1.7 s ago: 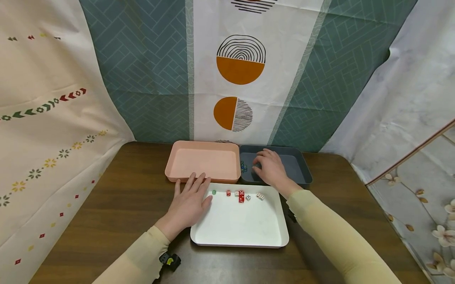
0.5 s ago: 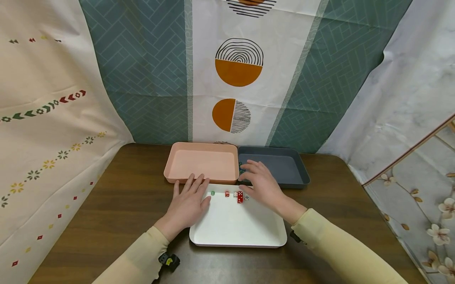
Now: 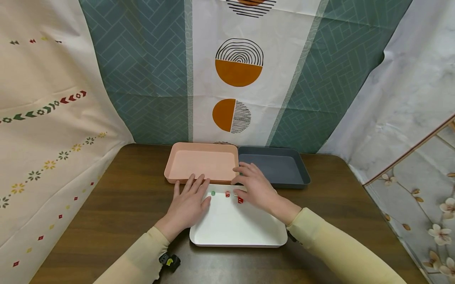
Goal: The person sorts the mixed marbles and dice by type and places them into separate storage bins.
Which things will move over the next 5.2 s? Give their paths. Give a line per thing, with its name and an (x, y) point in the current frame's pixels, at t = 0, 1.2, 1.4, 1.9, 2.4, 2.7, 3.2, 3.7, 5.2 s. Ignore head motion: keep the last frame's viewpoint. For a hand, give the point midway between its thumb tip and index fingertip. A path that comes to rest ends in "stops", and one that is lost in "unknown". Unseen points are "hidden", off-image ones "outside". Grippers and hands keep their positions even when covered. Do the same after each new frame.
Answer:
green marble: (213, 192) (213, 192) (213, 192) (213, 192) (213, 192) (213, 192) (213, 194) (214, 193) (239, 177)
right hand: (231, 189) (217, 190) (216, 190) (214, 193) (213, 196) (213, 196) (213, 196) (214, 196) (239, 179)

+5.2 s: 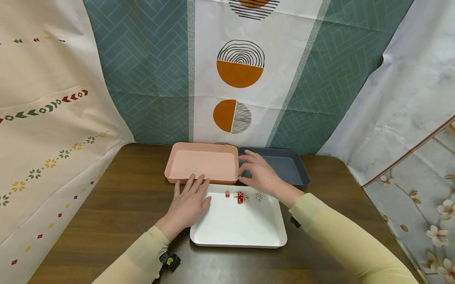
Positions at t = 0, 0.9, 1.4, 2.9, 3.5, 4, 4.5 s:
green marble: (239, 177) (253, 170) (253, 171) (247, 169) stops
right hand: (239, 179) (253, 173) (253, 172) (248, 170) (253, 171) (258, 176) (259, 181)

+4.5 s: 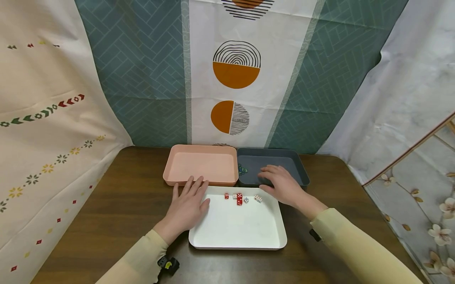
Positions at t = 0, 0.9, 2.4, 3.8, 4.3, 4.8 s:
right hand: (258, 182) (262, 192) (262, 199) unknown

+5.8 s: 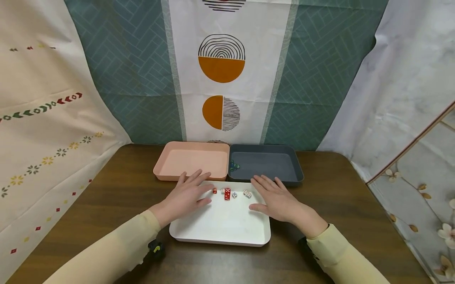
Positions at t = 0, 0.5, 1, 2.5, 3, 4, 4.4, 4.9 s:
small red die: (214, 191) (214, 191) (215, 195) (212, 180) (210, 176) (220, 163) (222, 164) (224, 166)
left hand: (210, 195) (212, 197) (213, 198) (209, 184) (207, 179) (218, 166) (220, 166) (221, 167)

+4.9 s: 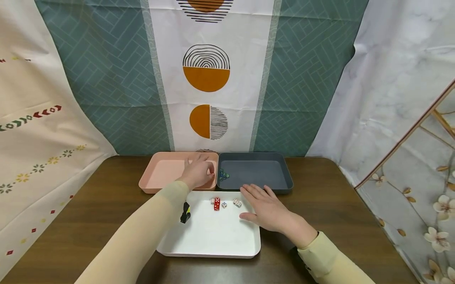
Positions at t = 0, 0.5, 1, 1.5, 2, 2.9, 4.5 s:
left hand: (210, 176) (210, 178) (210, 176) (208, 175) (211, 182) (210, 200) (207, 209)

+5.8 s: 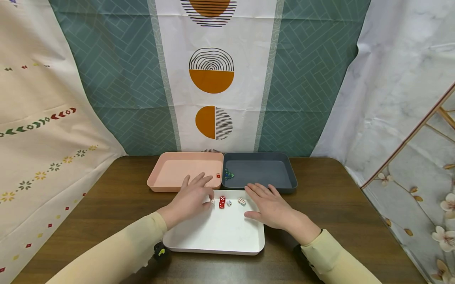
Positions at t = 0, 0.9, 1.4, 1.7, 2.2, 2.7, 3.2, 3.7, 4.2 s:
small white die: (212, 200) (207, 181) (208, 174) (206, 172) (205, 171) (206, 173) (209, 173) (212, 174) (213, 174)
left hand: (208, 204) (203, 185) (203, 178) (202, 174) (202, 173) (203, 173) (207, 176) stops

